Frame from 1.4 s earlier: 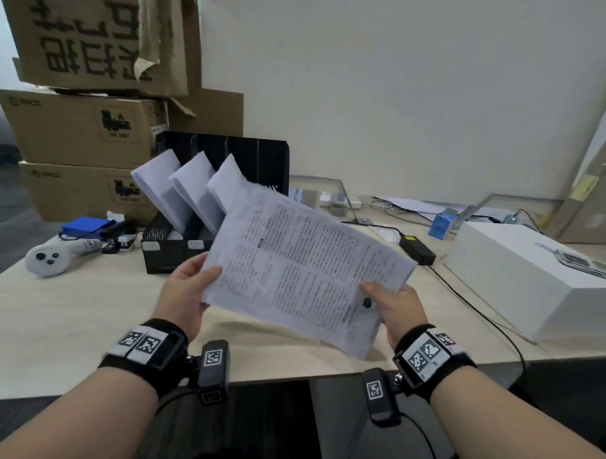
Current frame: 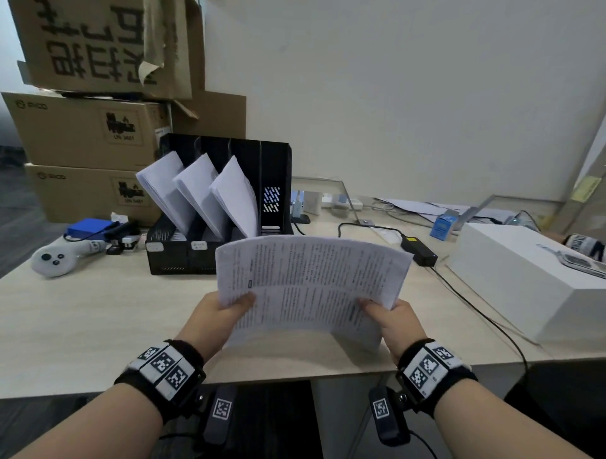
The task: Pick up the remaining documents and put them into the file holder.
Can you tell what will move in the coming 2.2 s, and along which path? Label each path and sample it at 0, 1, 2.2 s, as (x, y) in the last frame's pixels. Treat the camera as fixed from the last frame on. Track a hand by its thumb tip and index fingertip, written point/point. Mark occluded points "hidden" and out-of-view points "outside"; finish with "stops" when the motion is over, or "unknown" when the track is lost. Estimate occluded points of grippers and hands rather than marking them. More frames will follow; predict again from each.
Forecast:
stack of printed white documents: (311, 287) (312, 214) (274, 187)
left hand: (250, 293)/(257, 294) (212, 258)/(215, 241) (242, 317)/(235, 294)
right hand: (361, 302)/(360, 303) (336, 203)/(332, 215) (291, 191)/(291, 182)

